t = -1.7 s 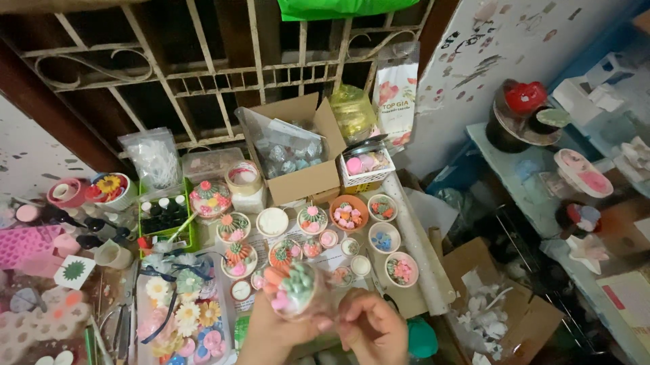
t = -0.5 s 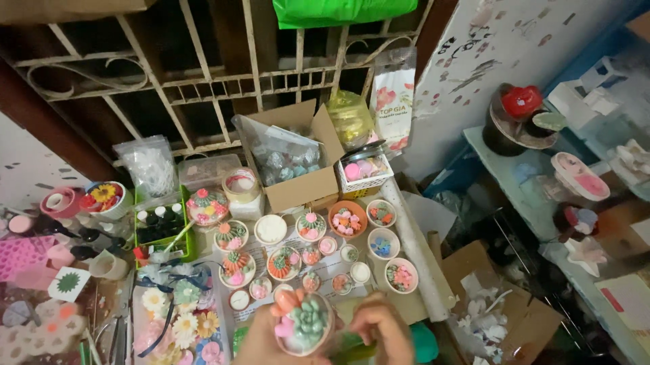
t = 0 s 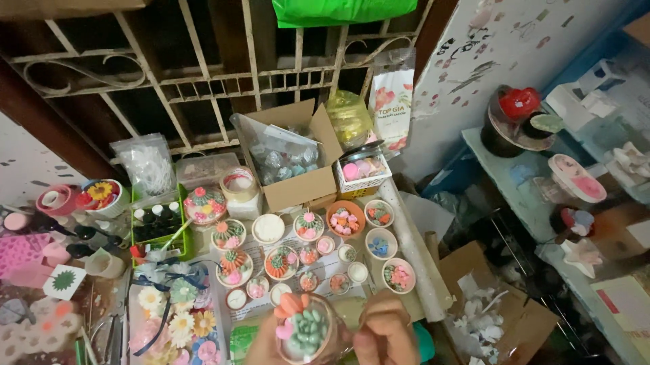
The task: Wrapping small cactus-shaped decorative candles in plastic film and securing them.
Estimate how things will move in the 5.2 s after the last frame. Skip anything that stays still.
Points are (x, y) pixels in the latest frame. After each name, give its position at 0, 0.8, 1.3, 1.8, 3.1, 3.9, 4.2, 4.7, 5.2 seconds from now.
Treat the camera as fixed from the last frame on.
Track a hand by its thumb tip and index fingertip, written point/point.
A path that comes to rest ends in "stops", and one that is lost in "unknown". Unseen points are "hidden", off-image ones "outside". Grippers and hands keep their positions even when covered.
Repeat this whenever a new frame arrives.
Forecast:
cactus candle in a film-wrapped pink pot: (313, 334) (331, 344) (306, 311) (305, 316) (308, 301) (351, 302) (363, 311) (352, 306) (343, 346)
right hand: (357, 330)/(366, 326) (327, 325)/(315, 313) (360, 338)/(368, 318) (325, 355)/(339, 347) (337, 319)/(352, 321) (354, 335)/(376, 257) (354, 341)/(390, 258) (372, 316)/(401, 270) (367, 341)/(358, 319)

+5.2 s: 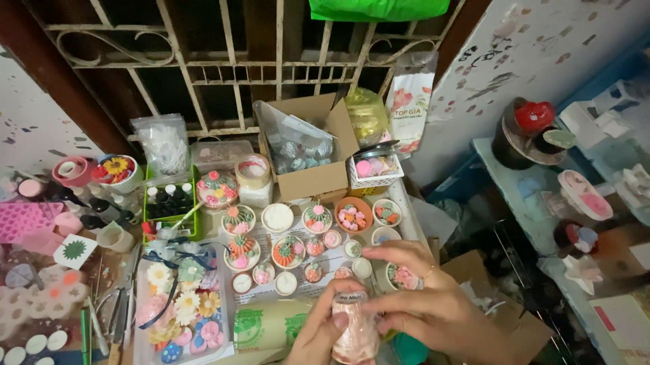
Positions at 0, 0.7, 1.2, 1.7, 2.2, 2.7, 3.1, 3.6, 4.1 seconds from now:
cactus candle in a film-wrapped pink pot: (354, 330) (356, 339) (342, 334) (345, 334) (347, 336) (345, 340) (333, 312) (332, 292) (358, 268)
left hand: (343, 316)/(358, 289) (354, 341)/(361, 284) (332, 311)/(345, 305) (327, 309)/(346, 305) (344, 320)/(349, 313) (344, 326)/(343, 301) (327, 281)/(353, 281) (321, 270)/(339, 266) (328, 268)/(347, 268)
right hand: (380, 326)/(373, 303) (357, 310)/(361, 300) (371, 280)/(367, 274) (355, 333)/(369, 315) (369, 304)/(381, 306) (351, 304)/(355, 303) (369, 289)/(366, 275) (334, 323)/(350, 266) (351, 293)/(366, 246)

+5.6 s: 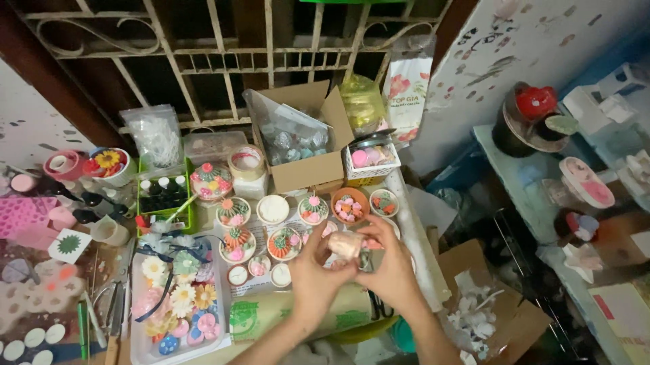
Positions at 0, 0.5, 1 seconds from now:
cactus candle in a film-wrapped pink pot: (346, 246) (375, 277) (378, 223)
left hand: (353, 263)/(328, 228) (368, 292)/(344, 262) (358, 245)/(349, 216)
right hand: (349, 271)/(367, 218) (367, 301)/(394, 235) (371, 247)/(409, 201)

